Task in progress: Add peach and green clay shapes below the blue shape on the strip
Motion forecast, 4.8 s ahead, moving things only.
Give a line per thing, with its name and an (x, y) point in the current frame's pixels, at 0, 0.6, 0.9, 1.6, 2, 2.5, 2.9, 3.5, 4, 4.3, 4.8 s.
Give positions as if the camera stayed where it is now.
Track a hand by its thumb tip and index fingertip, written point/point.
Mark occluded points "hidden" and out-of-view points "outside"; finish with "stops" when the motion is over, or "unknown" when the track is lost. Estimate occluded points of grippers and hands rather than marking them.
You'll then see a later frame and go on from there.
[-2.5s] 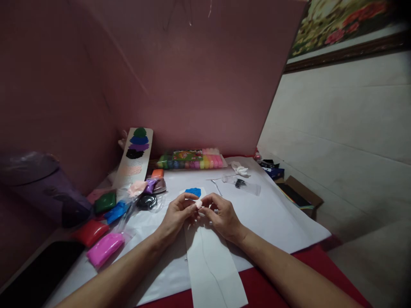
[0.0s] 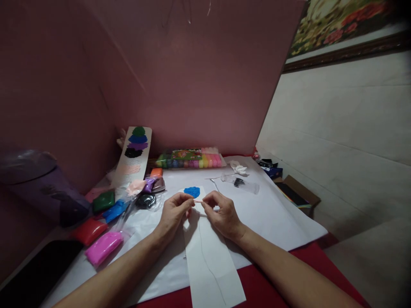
left hand: (195, 200)/(193, 201) (200, 204)/(199, 206) (199, 203)/(198, 208) (198, 203)/(197, 203) (200, 205)/(198, 207) (200, 204)/(199, 206) (201, 204)/(198, 207) (201, 204)/(201, 202) (199, 203)/(200, 205) stops

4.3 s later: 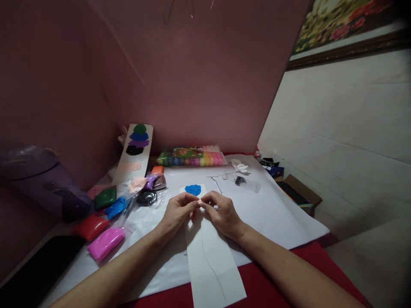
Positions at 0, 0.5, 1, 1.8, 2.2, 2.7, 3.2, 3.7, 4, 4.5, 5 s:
left hand: (202, 202)/(199, 203) (199, 202)/(198, 200) (201, 201)/(200, 204) (198, 198)/(200, 200) (199, 199)/(200, 199) (197, 199)/(195, 197) (201, 201)/(201, 202) (201, 202)/(200, 204) (202, 203)/(201, 204) (196, 197)/(194, 196) (201, 203)/(200, 205)

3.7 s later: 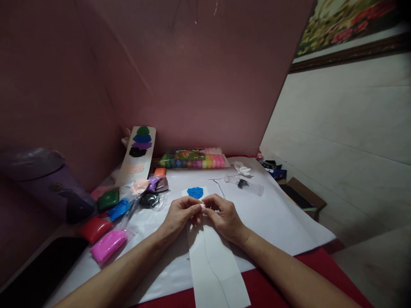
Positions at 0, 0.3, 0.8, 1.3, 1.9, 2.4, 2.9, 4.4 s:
left hand: (204, 205)/(203, 207) (205, 206)/(204, 207) (199, 200)/(197, 198) (204, 206)/(202, 209) (203, 204)/(203, 206) (200, 201)/(199, 201) (205, 207)/(203, 206) (204, 204)/(202, 210)
right hand: (205, 209)/(202, 206) (204, 208)/(203, 208) (208, 198)/(210, 201) (204, 208)/(202, 206) (206, 207)/(203, 208) (206, 200)/(209, 200) (203, 209)/(202, 208) (204, 208)/(203, 209)

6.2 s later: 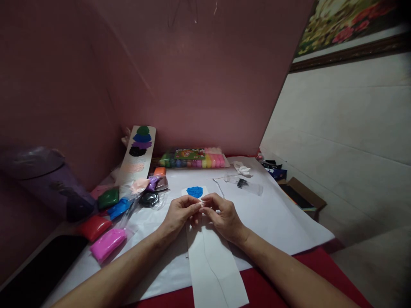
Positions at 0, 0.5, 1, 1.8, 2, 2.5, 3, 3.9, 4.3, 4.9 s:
left hand: (203, 204)/(202, 207) (202, 203)/(201, 205) (200, 201)/(200, 196) (198, 199)/(198, 196) (203, 204)/(202, 207) (202, 202)/(201, 204) (202, 203)/(202, 207) (203, 204)/(203, 200) (200, 199)/(202, 204) (203, 204)/(202, 207)

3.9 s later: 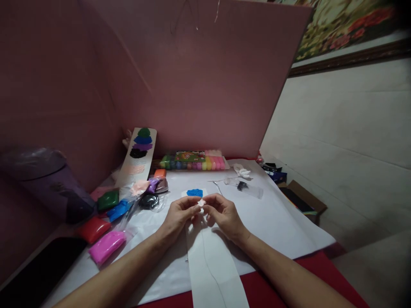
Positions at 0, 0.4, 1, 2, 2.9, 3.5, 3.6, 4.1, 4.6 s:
left hand: (203, 206)/(204, 202) (201, 201)/(202, 206) (204, 207)/(202, 209) (204, 206)/(205, 207) (199, 203)/(197, 202) (204, 206)/(204, 203) (203, 205)/(203, 207) (203, 206)/(201, 208) (201, 205)/(198, 212)
right hand: (204, 206)/(202, 203) (204, 207)/(202, 208) (204, 209)/(202, 210) (204, 209)/(201, 207) (207, 199)/(209, 202) (203, 211)/(202, 207) (203, 211)/(200, 202) (205, 211)/(201, 208) (203, 213)/(200, 215)

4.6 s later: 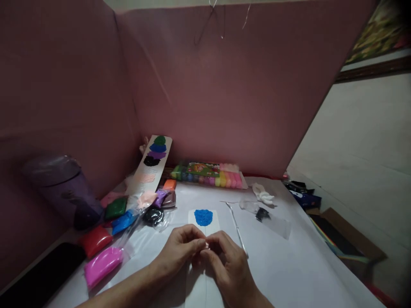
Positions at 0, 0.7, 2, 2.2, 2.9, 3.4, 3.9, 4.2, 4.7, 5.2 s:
left hand: (208, 240)/(203, 245) (208, 242)/(205, 243) (205, 236)/(205, 234) (206, 240)/(203, 240) (206, 239)/(204, 238) (207, 240)/(206, 239) (207, 245)/(203, 241) (211, 244)/(208, 243) (209, 241)/(209, 245) (208, 242)/(206, 241)
right hand: (209, 249)/(205, 251) (208, 248)/(204, 250) (210, 244)/(206, 245) (209, 244)/(206, 243) (209, 243)/(208, 246) (213, 238)/(211, 239) (211, 243)/(208, 243) (209, 246)/(207, 240) (211, 245)/(208, 242) (209, 245)/(210, 249)

